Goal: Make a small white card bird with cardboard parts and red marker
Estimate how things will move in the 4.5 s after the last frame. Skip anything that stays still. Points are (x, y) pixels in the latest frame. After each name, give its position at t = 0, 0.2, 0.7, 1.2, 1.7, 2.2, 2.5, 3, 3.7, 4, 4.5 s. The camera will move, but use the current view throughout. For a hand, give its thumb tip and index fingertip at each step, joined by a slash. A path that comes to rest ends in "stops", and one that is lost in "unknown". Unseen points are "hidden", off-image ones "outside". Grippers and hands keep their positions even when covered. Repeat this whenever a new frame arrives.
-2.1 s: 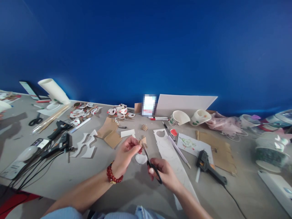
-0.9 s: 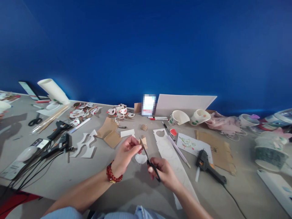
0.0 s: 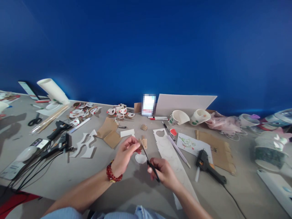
black-handled scissors: (148, 159) (148, 159) (148, 159) (162, 151) (164, 151) stops
small brown cardboard piece: (143, 143) (143, 143) (143, 142) (145, 144) (150, 154) (146, 150) (147, 148) (151, 152) stops
left hand: (139, 144)/(137, 146) (139, 143)/(137, 146) (139, 143)/(137, 146) (141, 145)/(138, 148) (149, 154)/(147, 157) (145, 150)/(143, 155) (145, 148)/(143, 151) (150, 153)/(149, 155) stops
right hand: (146, 168)/(154, 174) (146, 168)/(154, 175) (147, 168)/(153, 175) (153, 159)/(153, 156) (154, 158)/(157, 155) stops

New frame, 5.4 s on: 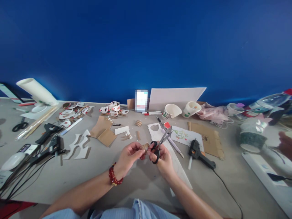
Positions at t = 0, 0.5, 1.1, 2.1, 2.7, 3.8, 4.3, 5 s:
black-handled scissors: (158, 145) (159, 145) (147, 152) (148, 152) (153, 150) (167, 145) (163, 145) (151, 153)
small brown cardboard piece: (146, 147) (145, 146) (137, 131) (141, 129) (142, 131) (155, 145) (149, 139) (146, 135)
left hand: (146, 150)/(142, 152) (145, 149)/(141, 151) (137, 134)/(136, 137) (141, 134)/(140, 136) (141, 134)/(140, 136) (153, 149)/(150, 150) (146, 140)/(146, 141) (141, 137)/(143, 137)
right hand: (149, 153)/(151, 150) (148, 152)/(151, 149) (143, 159)/(146, 164) (143, 157)/(149, 164) (150, 157)/(155, 161) (155, 150)/(158, 146) (153, 151)/(155, 151) (148, 161)/(154, 164)

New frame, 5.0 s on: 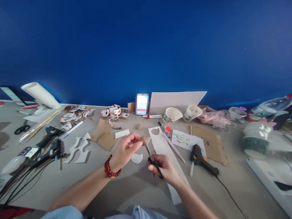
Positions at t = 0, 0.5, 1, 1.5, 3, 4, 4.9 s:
black-handled scissors: (151, 158) (151, 158) (151, 158) (152, 158) (164, 150) (167, 141) (166, 143)
small brown cardboard piece: (146, 140) (147, 143) (147, 143) (147, 143) (150, 150) (150, 146) (149, 148)
left hand: (142, 142)/(143, 142) (144, 144)/(144, 146) (144, 145)/(144, 146) (143, 145)/(144, 145) (146, 153)/(148, 156) (148, 150)/(147, 148) (147, 149)/(146, 148)
right hand: (148, 167)/(155, 169) (148, 166)/(155, 169) (148, 167)/(157, 168) (147, 167)/(158, 169) (154, 156)/(155, 146) (154, 145)/(158, 142) (151, 147)/(156, 143)

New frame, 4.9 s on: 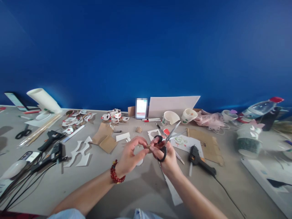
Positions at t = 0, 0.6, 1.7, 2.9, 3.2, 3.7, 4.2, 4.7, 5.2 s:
black-handled scissors: (165, 143) (155, 159) (152, 159) (152, 159) (152, 159) (152, 158) (152, 157) (169, 151) (154, 143)
small brown cardboard piece: (149, 148) (140, 143) (144, 146) (144, 146) (144, 146) (144, 145) (145, 144) (142, 143) (145, 148)
left hand: (147, 148)/(146, 148) (139, 138)/(138, 140) (143, 143)/(141, 146) (143, 143)/(143, 145) (143, 143)/(143, 146) (144, 142)/(143, 145) (144, 141)/(142, 144) (141, 139)/(139, 143) (146, 149)/(144, 150)
right hand: (151, 147)/(156, 143) (152, 168)/(154, 169) (151, 168)/(155, 174) (149, 167)/(157, 172) (148, 167)/(157, 171) (149, 166)/(158, 171) (148, 165)/(154, 171) (157, 159)/(159, 158) (146, 152)/(149, 147)

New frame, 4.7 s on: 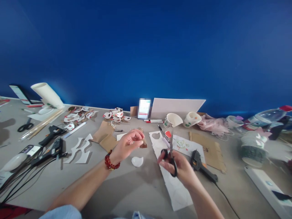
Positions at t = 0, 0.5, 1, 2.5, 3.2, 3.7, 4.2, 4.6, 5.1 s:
black-handled scissors: (171, 154) (156, 145) (164, 144) (154, 163) (154, 162) (154, 161) (157, 155) (159, 147) (146, 136)
small brown cardboard piece: (143, 144) (147, 150) (148, 150) (145, 147) (146, 149) (146, 149) (140, 138) (139, 137) (131, 143)
left hand: (143, 141)/(141, 144) (148, 151)/(145, 152) (148, 147)/(147, 149) (144, 145)/(142, 147) (145, 147)/(143, 149) (146, 147)/(144, 149) (140, 138)/(140, 140) (141, 137)/(139, 140) (134, 140)/(131, 143)
right hand: (158, 162)/(160, 160) (147, 154)/(151, 148) (151, 148)/(155, 145) (150, 171)/(155, 177) (149, 172)/(157, 177) (149, 170)/(157, 175) (152, 156)/(157, 164) (159, 152)/(165, 154) (149, 140)/(152, 137)

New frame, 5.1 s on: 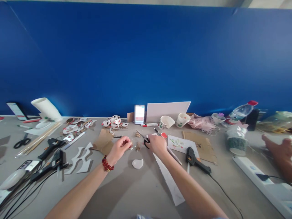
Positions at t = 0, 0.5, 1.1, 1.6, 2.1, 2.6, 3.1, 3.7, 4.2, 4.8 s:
black-handled scissors: (144, 139) (136, 136) stops
small brown cardboard piece: (131, 145) (130, 148) (138, 146) (140, 148) (140, 149) (140, 149) (140, 154) (139, 155) (138, 157) (140, 164)
left hand: (133, 142)/(131, 145) (131, 148)/(128, 150) (139, 144)/(137, 145) (140, 146)/(140, 149) (138, 145)/(138, 151) (138, 147)/(138, 151) (131, 151)/(130, 153) (137, 155)/(136, 158) (136, 158)/(136, 162) (133, 166)/(136, 167)
right hand: (147, 143)/(150, 140) (139, 142)/(140, 137) (139, 146)/(141, 146) (143, 150)/(144, 152) (143, 148)/(144, 151) (144, 148)/(145, 151) (143, 155)/(144, 157) (143, 154)/(143, 159) (143, 159)/(142, 161) (144, 163)/(143, 166)

